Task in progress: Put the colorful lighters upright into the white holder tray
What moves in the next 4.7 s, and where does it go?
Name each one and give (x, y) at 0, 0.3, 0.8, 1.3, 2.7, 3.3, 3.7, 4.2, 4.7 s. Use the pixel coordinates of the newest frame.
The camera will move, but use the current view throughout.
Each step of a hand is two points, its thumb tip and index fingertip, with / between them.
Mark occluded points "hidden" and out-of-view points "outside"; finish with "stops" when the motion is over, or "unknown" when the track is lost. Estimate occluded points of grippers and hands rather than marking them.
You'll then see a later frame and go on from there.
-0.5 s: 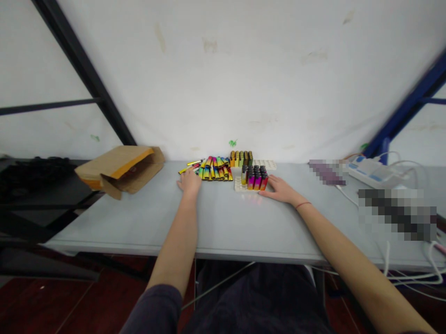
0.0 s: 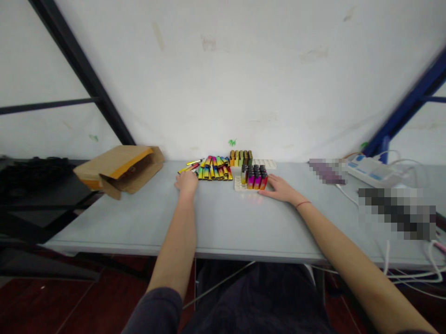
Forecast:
green and yellow lighter: (195, 172) (196, 167) (224, 171) (224, 173) (224, 165) (244, 176) stops
left hand: (194, 175)/(194, 174) (196, 162)/(200, 164) (218, 155)/(227, 166) (220, 162)/(225, 174) (227, 159)/(228, 166) (243, 177)/(245, 170) (229, 169)/(233, 165) (197, 166)/(194, 161) unknown

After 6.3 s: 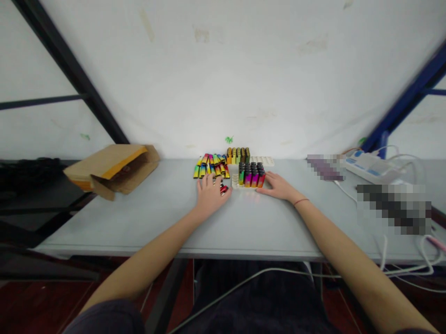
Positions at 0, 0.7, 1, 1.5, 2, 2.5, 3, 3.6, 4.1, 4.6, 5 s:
white holder tray: (248, 182) (248, 182) (248, 182) (248, 182) (249, 182) (258, 182) stops
green and yellow lighter: (242, 176) (242, 176) (242, 176) (242, 176) (241, 176) (250, 176) (249, 175) (250, 172) (250, 173) (251, 173) hidden
white and yellow lighter: (222, 186) (222, 189) (240, 186) (234, 177) (224, 177) (224, 177) (224, 178) (245, 181) (244, 178) (246, 178) (250, 178)
red and yellow lighter: (224, 190) (208, 191) stops
left hand: (228, 190)/(222, 181) (222, 191)/(220, 194) (242, 178)/(241, 187) (234, 166)/(239, 173) (222, 165)/(226, 180) (222, 166)/(224, 179) (222, 165)/(225, 181) (249, 182)/(250, 179) (247, 180)/(248, 174) (249, 181)/(251, 176) (249, 181)/(254, 174)
right hand: (255, 190)/(256, 178) (255, 190)/(256, 177) (255, 190)/(255, 178) (255, 190)/(256, 178) (253, 191)/(253, 171) (262, 191)/(264, 170) stops

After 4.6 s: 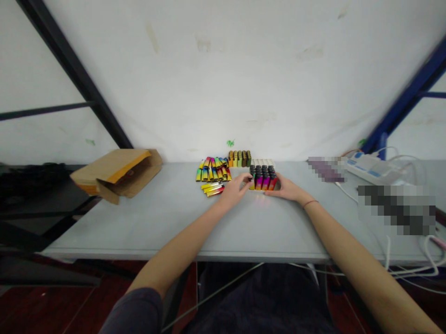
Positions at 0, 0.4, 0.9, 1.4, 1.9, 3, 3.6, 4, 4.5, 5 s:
red and yellow lighter: (215, 192) (215, 192) (215, 192) (226, 188) (229, 180) (223, 183) (220, 182) (233, 164) (243, 172) (246, 175)
left hand: (251, 183)/(253, 179) (252, 183)/(256, 177) (229, 178)/(232, 175) (230, 185)/(229, 190) (225, 166)/(232, 180) (222, 171)/(226, 184) (219, 170)/(224, 182) (239, 160)/(238, 164) (244, 170)/(246, 166) (245, 173)/(246, 168)

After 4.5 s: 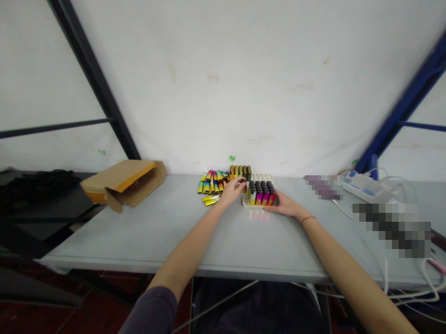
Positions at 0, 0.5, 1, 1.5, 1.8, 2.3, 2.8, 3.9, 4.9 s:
gold lighter: (210, 198) (210, 198) (217, 193) (224, 189) (228, 186) (231, 189) (229, 187) (237, 183) (246, 190)
left hand: (245, 184)/(247, 181) (246, 187)/(247, 182) (230, 185)/(235, 183) unknown

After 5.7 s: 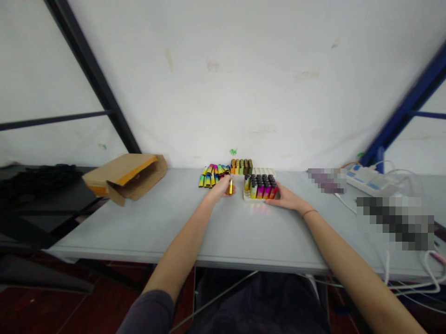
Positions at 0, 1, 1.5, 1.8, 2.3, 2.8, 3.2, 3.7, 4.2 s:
gold lighter: (231, 186) (229, 180) (227, 180) (229, 180) (242, 179) (247, 184) stops
left hand: (233, 179)/(235, 183) (227, 169)/(230, 182) (225, 170)/(230, 181) (227, 172)/(232, 180) (245, 177)/(246, 175) (247, 183)/(249, 179) (246, 182)/(246, 178) (242, 180)/(244, 176) (201, 179)/(199, 179)

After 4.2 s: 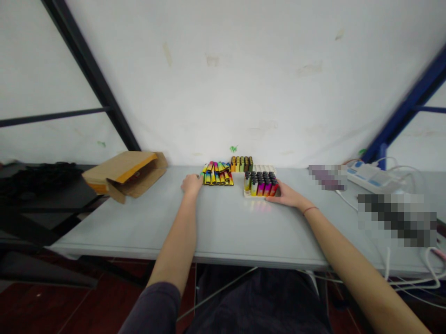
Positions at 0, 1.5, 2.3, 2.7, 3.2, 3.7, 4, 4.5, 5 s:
green and yellow lighter: (199, 177) (222, 173) (223, 173) (233, 171) (248, 182) (248, 186) stops
left hand: (201, 177)/(199, 177) (217, 163)/(224, 174) (218, 165)/(224, 174) (236, 165)/(237, 169) (248, 184)/(249, 180) (222, 170)/(226, 168) (233, 183)/(233, 181) (235, 190)/(231, 190) (234, 186)/(232, 185)

